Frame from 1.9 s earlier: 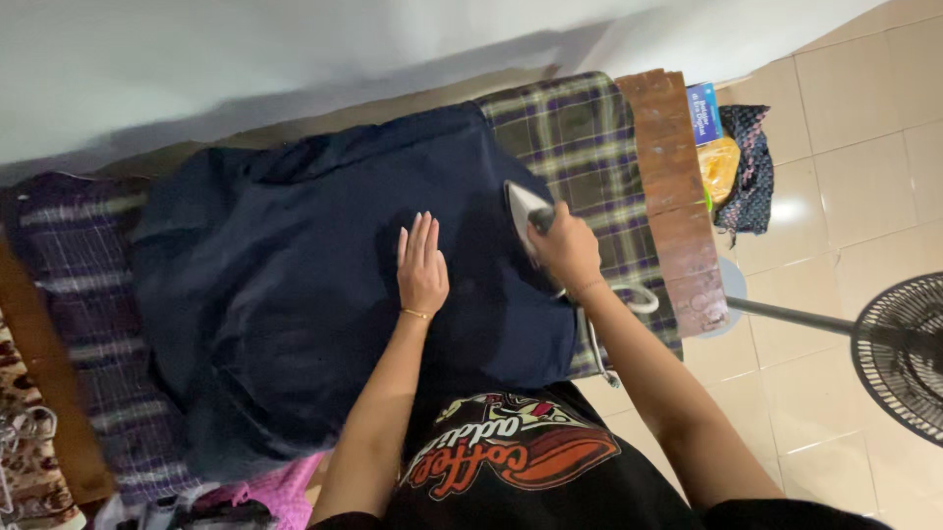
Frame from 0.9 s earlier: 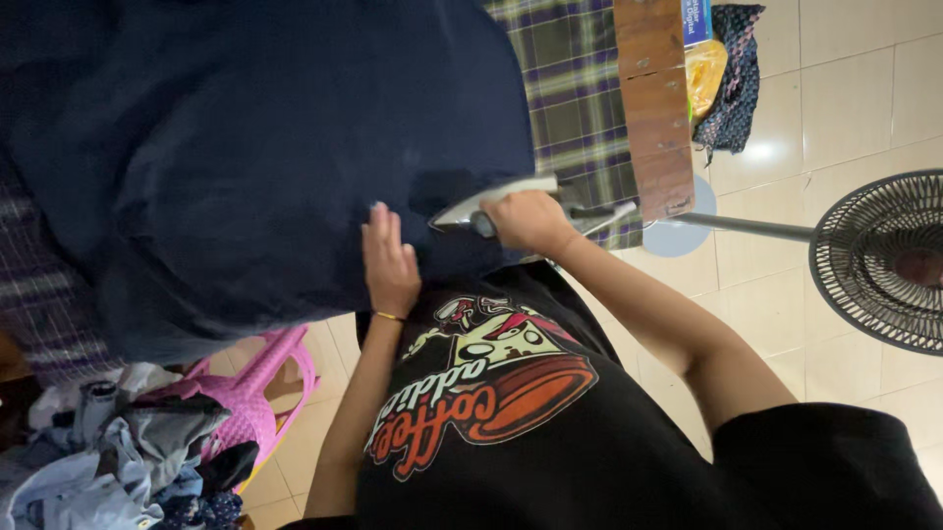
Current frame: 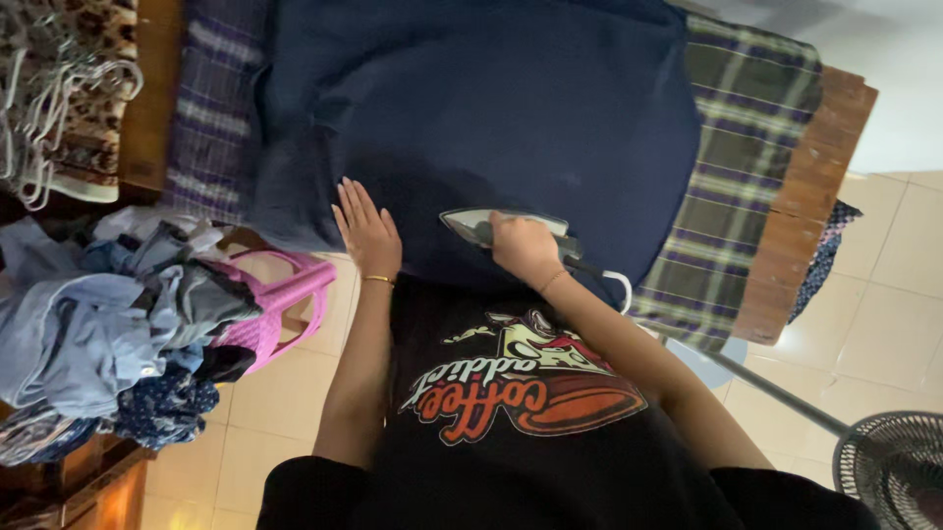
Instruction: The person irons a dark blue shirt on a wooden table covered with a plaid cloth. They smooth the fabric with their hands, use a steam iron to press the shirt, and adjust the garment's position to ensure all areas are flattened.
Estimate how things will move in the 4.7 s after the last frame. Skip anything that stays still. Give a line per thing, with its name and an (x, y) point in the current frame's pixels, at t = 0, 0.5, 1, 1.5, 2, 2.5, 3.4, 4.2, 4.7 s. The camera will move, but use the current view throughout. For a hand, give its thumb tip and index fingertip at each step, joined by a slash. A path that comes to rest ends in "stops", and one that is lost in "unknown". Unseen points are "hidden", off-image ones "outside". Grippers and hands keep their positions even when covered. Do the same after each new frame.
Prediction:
steam iron: (501, 230) (454, 205) (489, 221) (421, 188) (503, 179) (418, 130) (540, 178) (558, 171) (672, 223)
dark blue shirt: (474, 140) (474, 140) (518, 140) (488, 123) (493, 100) (481, 90) (482, 95) (509, 106) (514, 115)
left hand: (386, 210)/(356, 182) (349, 189)/(311, 166) (346, 152)/(336, 154) (345, 120)/(327, 116) (338, 108)/(330, 110) (331, 109)/(326, 114) stops
right hand: (496, 239)/(497, 227) (434, 205)/(445, 193) (476, 224)/(490, 209) (425, 193)/(428, 175) (492, 184)/(512, 171) (423, 137)/(420, 127) (527, 178)/(549, 167) (551, 170)/(574, 166) (673, 204)/(693, 206)

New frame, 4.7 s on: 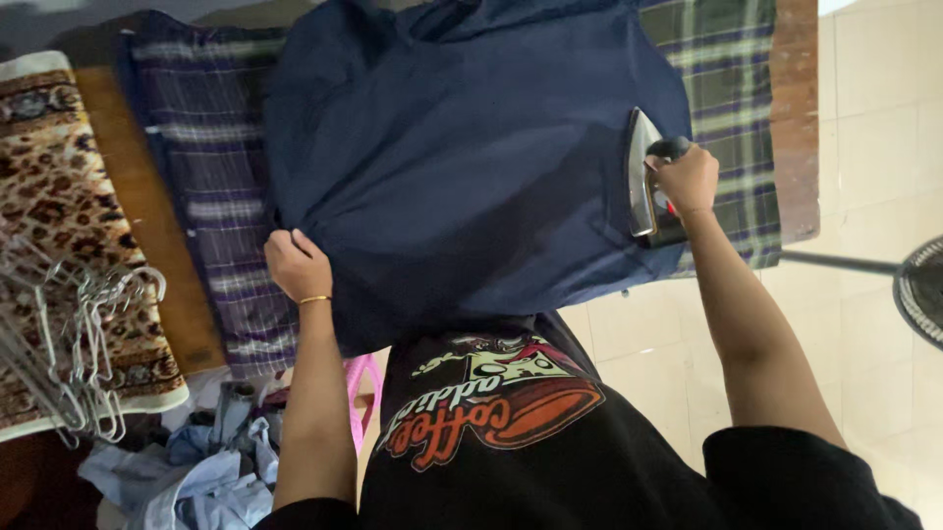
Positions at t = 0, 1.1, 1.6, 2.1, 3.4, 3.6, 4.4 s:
steam iron: (651, 177) (360, 156) (362, 154) (394, 181) (369, 126) (337, 114) (473, 97)
left hand: (297, 229)/(292, 238) (244, 172)/(245, 182) (247, 172)/(247, 180) (247, 170)/(244, 176) (245, 111)/(244, 125) (240, 116)/(242, 130) (386, 148)/(363, 113)
right hand: (645, 161)/(663, 153) (345, 164)/(359, 144) (355, 159)/(361, 145) (387, 189)/(393, 171) (363, 120)/(375, 107) (335, 108)/(341, 97) (468, 106)/(486, 90)

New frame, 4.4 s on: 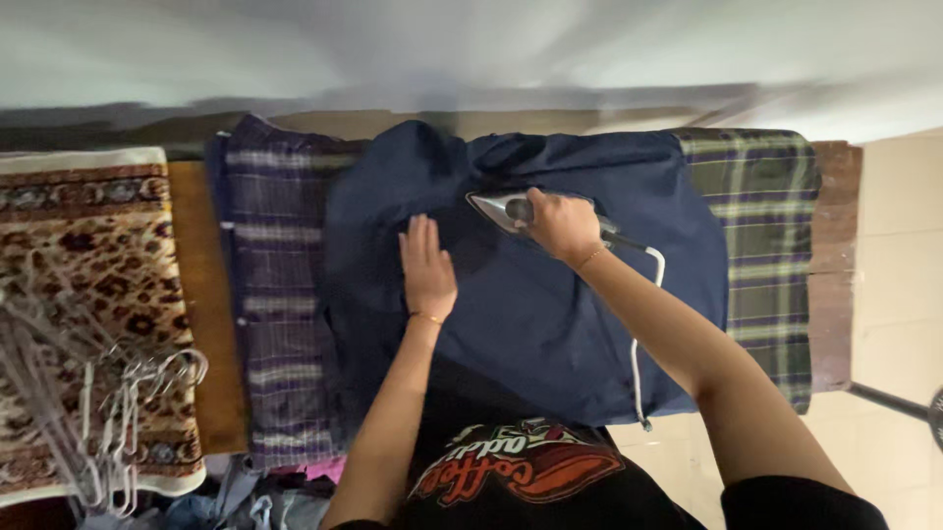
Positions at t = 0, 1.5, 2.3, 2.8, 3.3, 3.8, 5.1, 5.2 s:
steam iron: (528, 213) (674, 216) (483, 205) (529, 217) (467, 231) (665, 275) (494, 310) (536, 302)
dark blue shirt: (523, 280) (531, 286) (522, 283) (522, 283) (522, 283) (522, 283) (535, 264) (540, 269)
left hand: (445, 250)/(430, 219) (481, 184)/(483, 173) (371, 233)/(355, 202) (350, 233)/(327, 202) (341, 230)/(325, 202) (356, 236)/(337, 207) (370, 332)/(334, 322) (371, 329)/(333, 321)
right hand: (523, 220)/(540, 209) (666, 214)/(684, 201) (474, 214)/(486, 203) (519, 227)/(534, 208) (459, 239)/(467, 223) (663, 272)/(685, 267) (480, 309)/(504, 293) (532, 302)/(555, 296)

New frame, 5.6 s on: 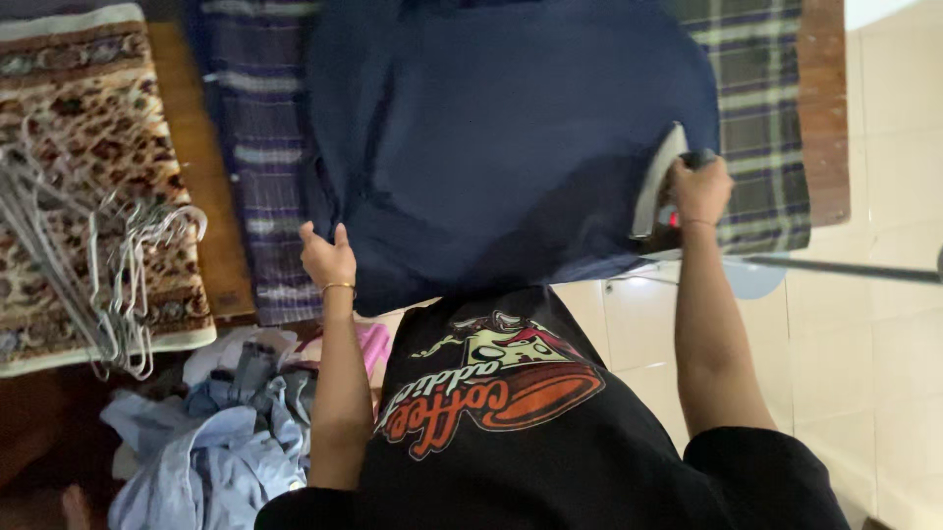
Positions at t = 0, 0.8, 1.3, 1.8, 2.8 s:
steam iron: (666, 187) (392, 248) (380, 258) (454, 233) (602, 231)
dark blue shirt: (508, 144) (468, 158) (470, 161) (468, 177) (488, 179)
left hand: (340, 226)/(308, 224) (305, 257)/(301, 263) (294, 258)/(293, 263) (288, 256)/(278, 269) (510, 236)/(504, 205)
right hand: (674, 160)/(697, 164) (389, 251)/(391, 237) (377, 262)/(374, 250) (443, 236)/(456, 225) (612, 232)/(614, 219)

